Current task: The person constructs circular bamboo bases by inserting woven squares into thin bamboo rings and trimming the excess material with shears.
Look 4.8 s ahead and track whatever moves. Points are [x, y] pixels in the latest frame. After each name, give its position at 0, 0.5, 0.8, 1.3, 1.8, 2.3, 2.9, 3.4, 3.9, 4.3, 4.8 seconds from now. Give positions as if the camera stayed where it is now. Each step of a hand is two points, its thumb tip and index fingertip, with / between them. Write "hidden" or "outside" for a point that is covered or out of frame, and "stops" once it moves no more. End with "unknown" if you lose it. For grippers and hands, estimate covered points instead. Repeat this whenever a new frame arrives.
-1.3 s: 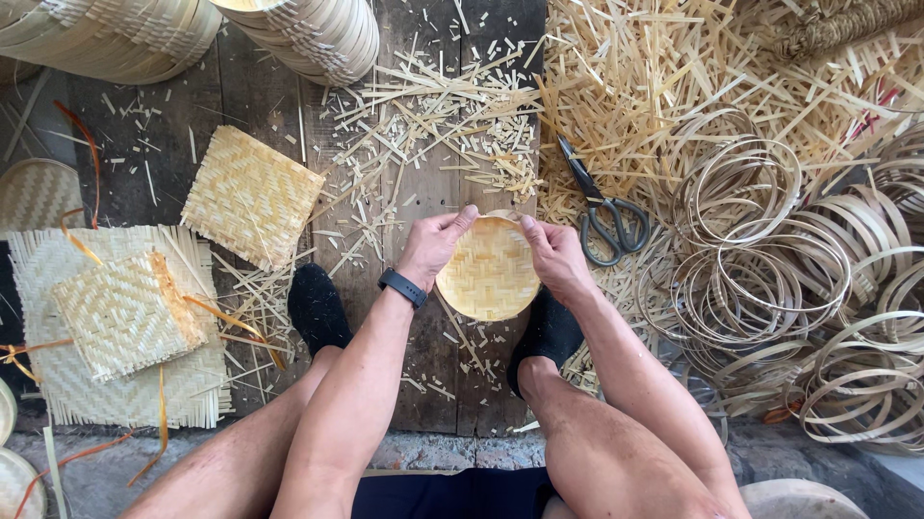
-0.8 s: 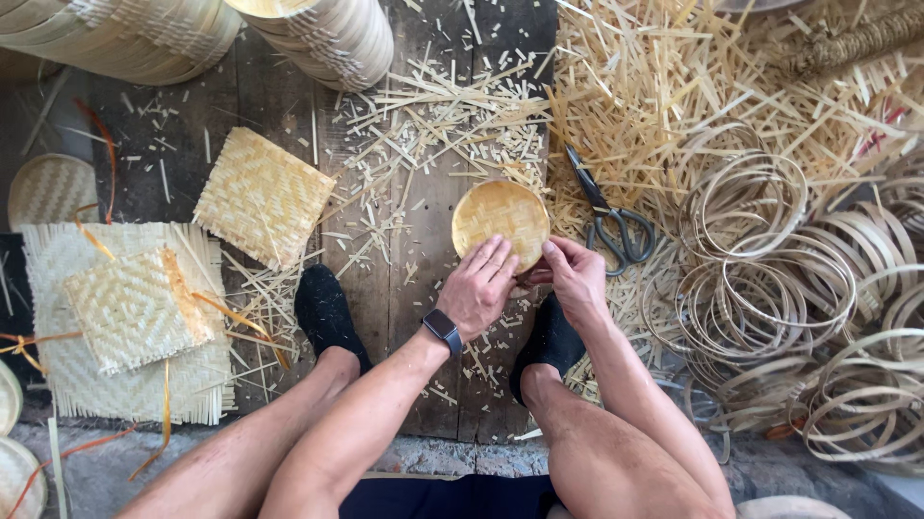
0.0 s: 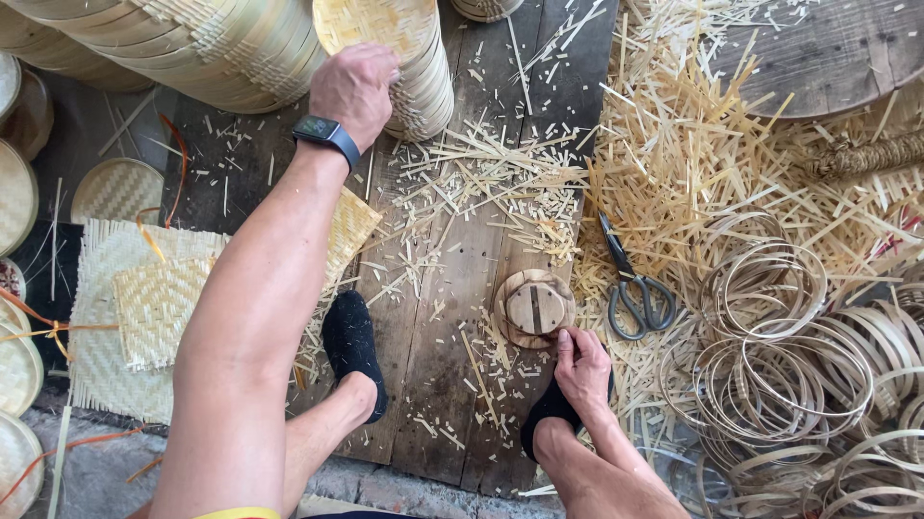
round woven bamboo base: [375, 17] [378, 26] [389, 54] stops
round wooden block: [534, 307] [534, 307] [532, 308] [516, 294] [524, 287] [517, 286] [517, 286] [517, 286] hidden hidden hidden
woven bamboo square: [344, 231] [344, 231] [344, 231] [344, 231] [344, 231] [308, 210] [279, 186] [276, 180] [511, 284] [526, 290] [538, 289]
left hand: [385, 63]/[399, 64] [393, 74]/[392, 36] [464, 245]/[454, 232] [505, 295]/[487, 271] [391, 251]/[369, 225] [330, 252]/[316, 227] [276, 189]/[261, 176] [279, 195]/[288, 201] [464, 308]/[463, 304] [485, 296]/[475, 287] [490, 302]/[485, 306]
right hand: [564, 332]/[564, 330] [552, 330]/[580, 309] [513, 325]/[552, 282] [548, 304]/[533, 292] [538, 304]/[539, 302] [537, 312]/[536, 321] [554, 309]/[547, 312] [557, 319]/[548, 323] [586, 297]/[569, 296] [565, 306]/[574, 299] [529, 332]/[531, 296]

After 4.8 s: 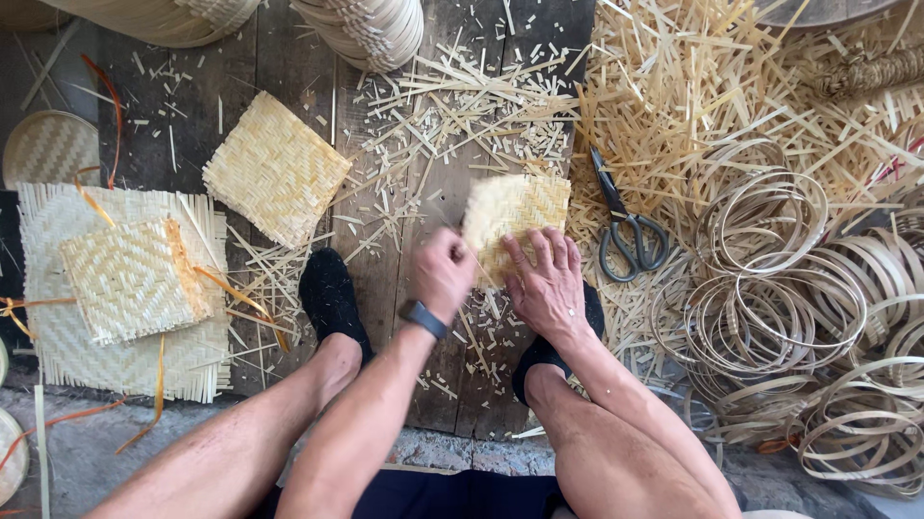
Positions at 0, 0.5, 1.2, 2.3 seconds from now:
woven bamboo square: [517, 231] [509, 230] [500, 231] [517, 324]
left hand: [466, 248]/[461, 253] [466, 247]/[458, 246] [469, 244]/[446, 224] [651, 377]/[670, 325]
right hand: [509, 277]/[510, 239] [504, 276]/[504, 240] [677, 254]/[700, 234] [665, 357]/[671, 362]

